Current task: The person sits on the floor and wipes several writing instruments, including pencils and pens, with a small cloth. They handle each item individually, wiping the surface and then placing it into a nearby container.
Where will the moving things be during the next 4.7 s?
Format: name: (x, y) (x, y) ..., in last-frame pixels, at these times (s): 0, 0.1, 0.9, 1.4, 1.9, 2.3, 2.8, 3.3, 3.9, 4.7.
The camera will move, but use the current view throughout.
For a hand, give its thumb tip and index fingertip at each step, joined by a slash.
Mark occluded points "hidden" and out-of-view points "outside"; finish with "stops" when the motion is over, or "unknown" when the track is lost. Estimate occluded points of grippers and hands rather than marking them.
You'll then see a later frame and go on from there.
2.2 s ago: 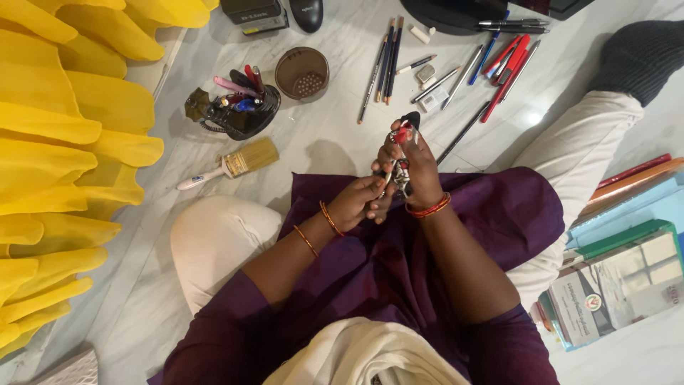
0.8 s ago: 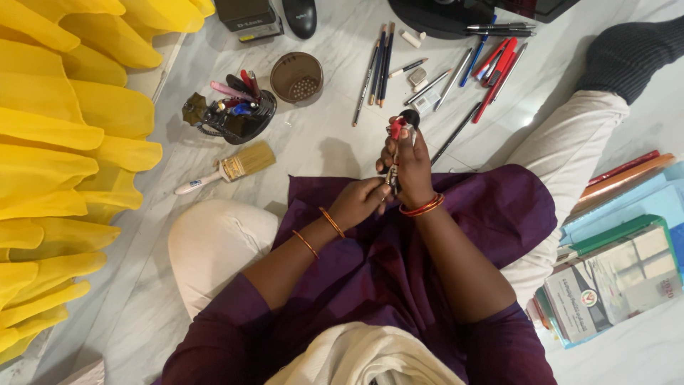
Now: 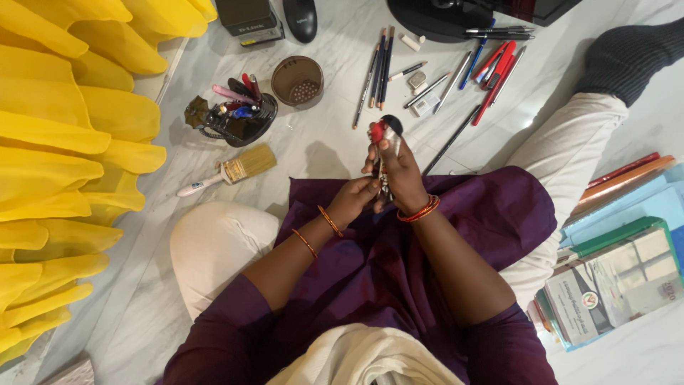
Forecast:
small red, black and white patterned cloth: (385, 134) (379, 137) (358, 147) (369, 146) (387, 141) (340, 136) (321, 95) (294, 85) (284, 81) (363, 121)
short striped pencil: (381, 171) (377, 173) (365, 159) (356, 149) (370, 163) (328, 123) (280, 97) (273, 84) (272, 71) (272, 71)
long silver and black pencil: (364, 88) (364, 88) (364, 88) (364, 88) (364, 88) (364, 88) (364, 88) (364, 88) (364, 88) (378, 88)
left hand: (379, 181)/(382, 198) (378, 183)/(378, 196) (355, 152)/(349, 147) (360, 147)/(364, 146) (376, 168)/(377, 155) (327, 134)/(319, 104) (318, 127)/(269, 96) (309, 117)/(255, 91) (314, 114)/(275, 88) (353, 148)/(352, 137)
right hand: (384, 140)/(372, 137) (379, 143)/(368, 142) (361, 156)/(361, 143) (373, 146)/(366, 149) (390, 136)/(379, 145) (335, 143)/(332, 120) (314, 100)/(305, 90) (288, 89)/(286, 76) (280, 94)/(280, 86) (364, 123)/(377, 120)

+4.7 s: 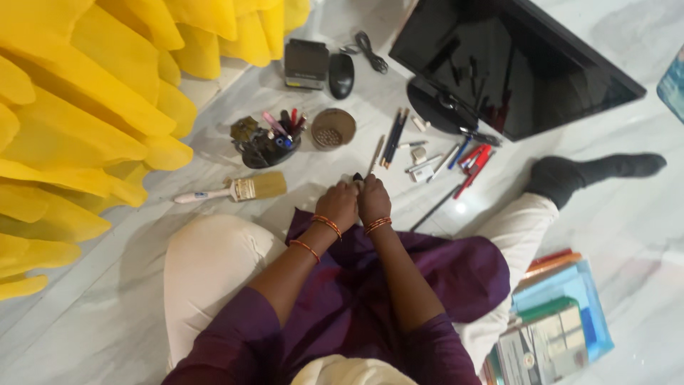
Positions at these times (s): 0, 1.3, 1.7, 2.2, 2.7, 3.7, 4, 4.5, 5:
small red, black and white patterned cloth: (357, 180) (383, 245) (385, 243) (385, 243) (390, 243) (382, 228) (413, 219) (421, 211) (401, 222)
long silver and black pencil: (375, 156) (386, 217) (389, 216) (390, 216) (396, 215) (368, 190) (376, 187) (393, 237) (391, 223)
left hand: (354, 200)/(354, 190) (379, 307)/(384, 290) (387, 303)/(393, 286) (386, 288)/(383, 284) (386, 288)/(388, 283) (377, 219)/(379, 218) (372, 214)/(377, 223) (383, 251)/(378, 267) (381, 242)/(378, 260)
right hand: (358, 181)/(368, 181) (375, 255)/(386, 247) (377, 253)/(385, 244) (377, 253)/(386, 244) (382, 251)/(389, 244) (375, 237)/(381, 223) (411, 218)/(409, 209) (435, 202)/(416, 209) (411, 215)/(393, 219)

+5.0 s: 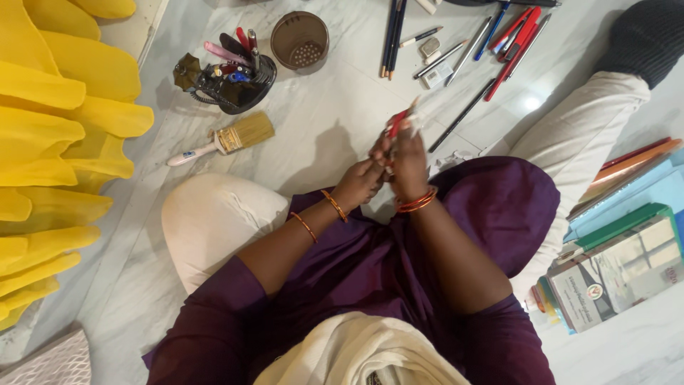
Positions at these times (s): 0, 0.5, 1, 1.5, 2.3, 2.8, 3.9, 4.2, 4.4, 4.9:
small red, black and white patterned cloth: (398, 130) (388, 133) (358, 148) (356, 143) (293, 72) (313, 78) hidden hidden (391, 132) (411, 158)
long silver and black pencil: (398, 134) (404, 101) (345, 110) (314, 99) (282, 58) (290, 50) stops
white and black striped pencil: (439, 60) (439, 60) (439, 60) (439, 60) (439, 60) (439, 60) (440, 53) (408, 75) (387, 91) (363, 129)
left hand: (382, 159)/(383, 180) (379, 163)/(378, 181) (351, 125)/(361, 129) (314, 100)/(321, 94) (295, 82)/(277, 56) (320, 94)/(300, 70) (423, 74)/(423, 68) (411, 86)/(411, 101) (394, 105)/(397, 111) (369, 136)/(376, 147)
right hand: (408, 120)/(389, 128) (396, 121)/(380, 136) (354, 146)/(350, 156) (352, 140)/(350, 151) (285, 93)/(286, 54) (306, 98)/(312, 63) (410, 93)/(416, 74) (397, 115)/(403, 107) (389, 133)/(393, 120) (403, 167)/(403, 153)

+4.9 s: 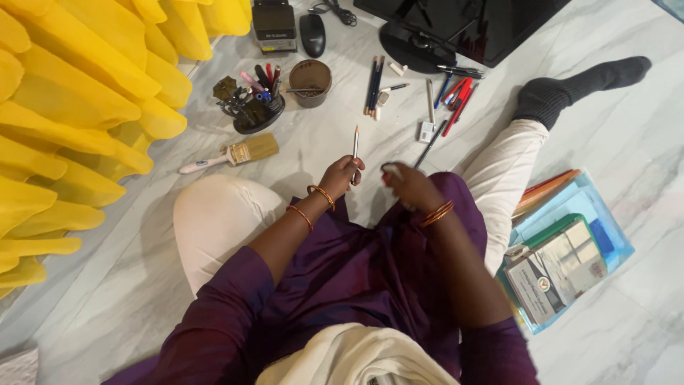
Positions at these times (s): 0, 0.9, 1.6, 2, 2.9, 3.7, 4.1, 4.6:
small red, black and white patterned cloth: (391, 173) (393, 152) (385, 151) (377, 160) (388, 152) (353, 134) (316, 97) (336, 123)
white and black striped pencil: (356, 148) (374, 166) (371, 164) (377, 147) (377, 163) (349, 122) (304, 91) (303, 93)
left hand: (356, 161)/(361, 172) (372, 170)/(373, 184) (369, 172)/(371, 180) (363, 174)/(364, 181) (367, 180)/(362, 194) (351, 146)/(344, 123) (322, 105)/(301, 86) (345, 134)/(324, 117)
right hand: (387, 179)/(385, 171) (389, 146)/(383, 142) (383, 145)/(376, 142) (377, 148)/(369, 146) (388, 142)/(380, 141) (344, 135)/(356, 123) (306, 99)/(314, 85) (330, 129)/(334, 111)

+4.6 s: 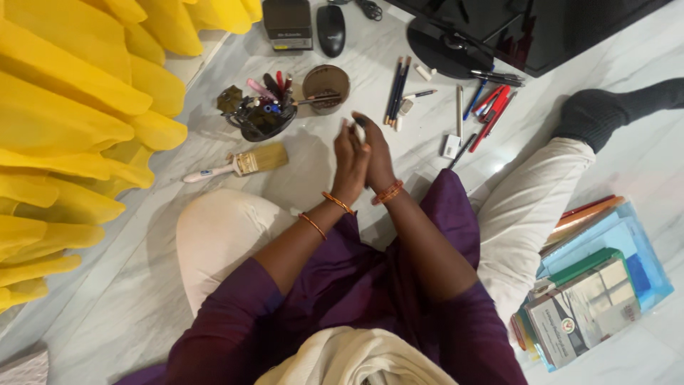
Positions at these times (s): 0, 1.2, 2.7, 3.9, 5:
small red, black and white patterned cloth: (359, 129) (445, 142) (402, 163) (375, 168) (339, 112)
short black and white pencil: (420, 94) (428, 118) (388, 177) (360, 152) (333, 107)
left hand: (368, 145)/(345, 120) (424, 128)/(421, 123) (385, 181)/(384, 198) (361, 149)/(357, 152) (333, 125)/(330, 109)
right hand: (351, 137)/(357, 115) (462, 125)/(460, 114) (413, 145)/(397, 149) (368, 170)/(375, 163) (333, 131)/(343, 94)

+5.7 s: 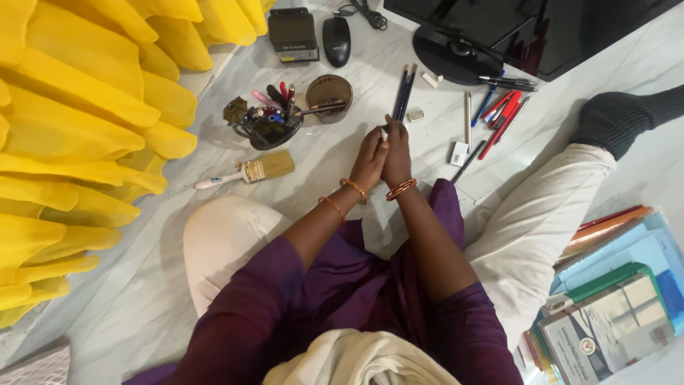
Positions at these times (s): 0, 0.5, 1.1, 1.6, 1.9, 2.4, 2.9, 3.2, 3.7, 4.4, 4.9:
small red, black and white patterned cloth: (385, 133) (399, 131) (390, 175) (416, 174) (419, 167) (431, 168) (417, 167) (424, 164) (411, 172) (436, 171) (439, 166)
dark blue pencil: (407, 93) (395, 96) (389, 145) (407, 194) (412, 185) (418, 184) (423, 163) (425, 171) (419, 162) (423, 186) (418, 191)
left hand: (385, 143)/(378, 127) (390, 133)/(383, 119) (383, 156)/(387, 166) (394, 198)/(395, 209) (396, 201)/(395, 215) (397, 206)/(396, 223) (396, 200)/(392, 206) (399, 205)/(393, 214) (388, 199)/(384, 210) (397, 202)/(401, 220) (398, 207)/(395, 214)
right hand: (379, 140)/(389, 114) (381, 141)/(390, 119) (387, 169)/(388, 160) (423, 157)/(414, 153) (435, 146)/(422, 146) (455, 142)/(436, 147) (434, 140)/(416, 149) (448, 139)/(427, 144) (432, 141)/(414, 148) (468, 141)/(448, 148) (464, 137)/(442, 150)

